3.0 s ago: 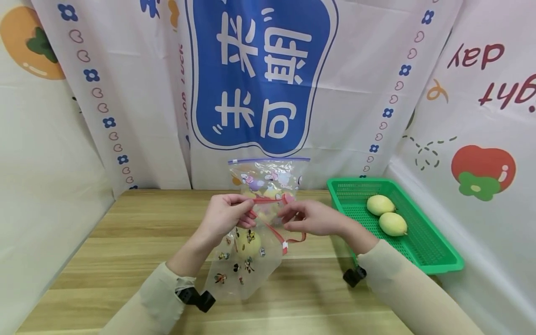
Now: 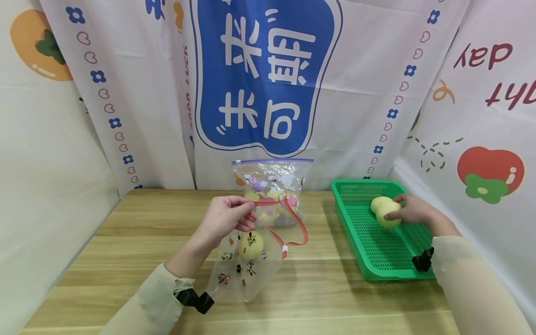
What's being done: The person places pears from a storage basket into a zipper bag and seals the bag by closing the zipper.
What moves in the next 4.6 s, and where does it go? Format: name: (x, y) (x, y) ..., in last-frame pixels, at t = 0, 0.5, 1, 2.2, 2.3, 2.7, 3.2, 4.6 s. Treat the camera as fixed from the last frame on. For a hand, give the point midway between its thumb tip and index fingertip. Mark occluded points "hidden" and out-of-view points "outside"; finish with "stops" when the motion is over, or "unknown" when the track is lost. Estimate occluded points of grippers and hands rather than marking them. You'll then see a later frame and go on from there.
pale yellow pear: (389, 214) (384, 183) (362, 175) (285, 221) (282, 226) (268, 244) (252, 267) (252, 267)
right hand: (383, 210) (379, 178) (357, 171) (280, 218) (275, 223) (262, 234) (275, 231) (362, 190)

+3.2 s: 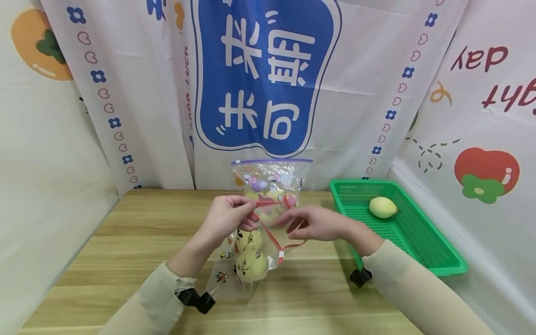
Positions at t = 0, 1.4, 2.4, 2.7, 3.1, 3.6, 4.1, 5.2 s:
pale yellow pear: (383, 207) (383, 207) (383, 215) (383, 216) (380, 204) (376, 176) (343, 169) (279, 220)
right hand: (275, 231) (361, 190) (372, 212) (376, 216) (375, 205) (369, 177) (335, 172) (273, 219)

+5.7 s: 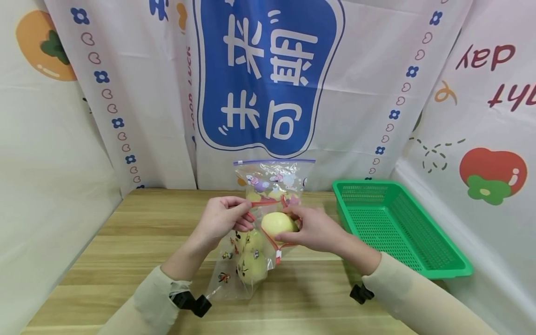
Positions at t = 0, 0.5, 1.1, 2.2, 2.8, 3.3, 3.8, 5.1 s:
clear Mickey bag with red zipper: (251, 249) (252, 251) (252, 251) (273, 241) (280, 247) (280, 248) (279, 244) (281, 228)
pale yellow pear: (278, 228) (272, 249) (272, 250) hidden hidden hidden hidden hidden
left hand: (245, 206) (244, 206) (244, 206) (242, 217) (247, 206) (259, 213) (249, 205) (223, 197)
right hand: (270, 228) (275, 225) (274, 249) (302, 199) (307, 205) (307, 207) (311, 205) (327, 200)

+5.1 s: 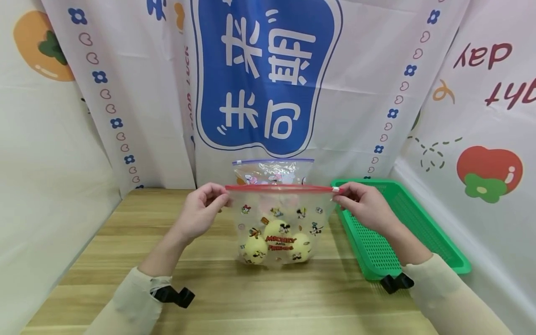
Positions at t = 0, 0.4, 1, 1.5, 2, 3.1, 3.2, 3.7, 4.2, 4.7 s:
left hand: (222, 196) (220, 192) (305, 186) (324, 193) (314, 193) (263, 193) (257, 193) (230, 191) (222, 196) (221, 208)

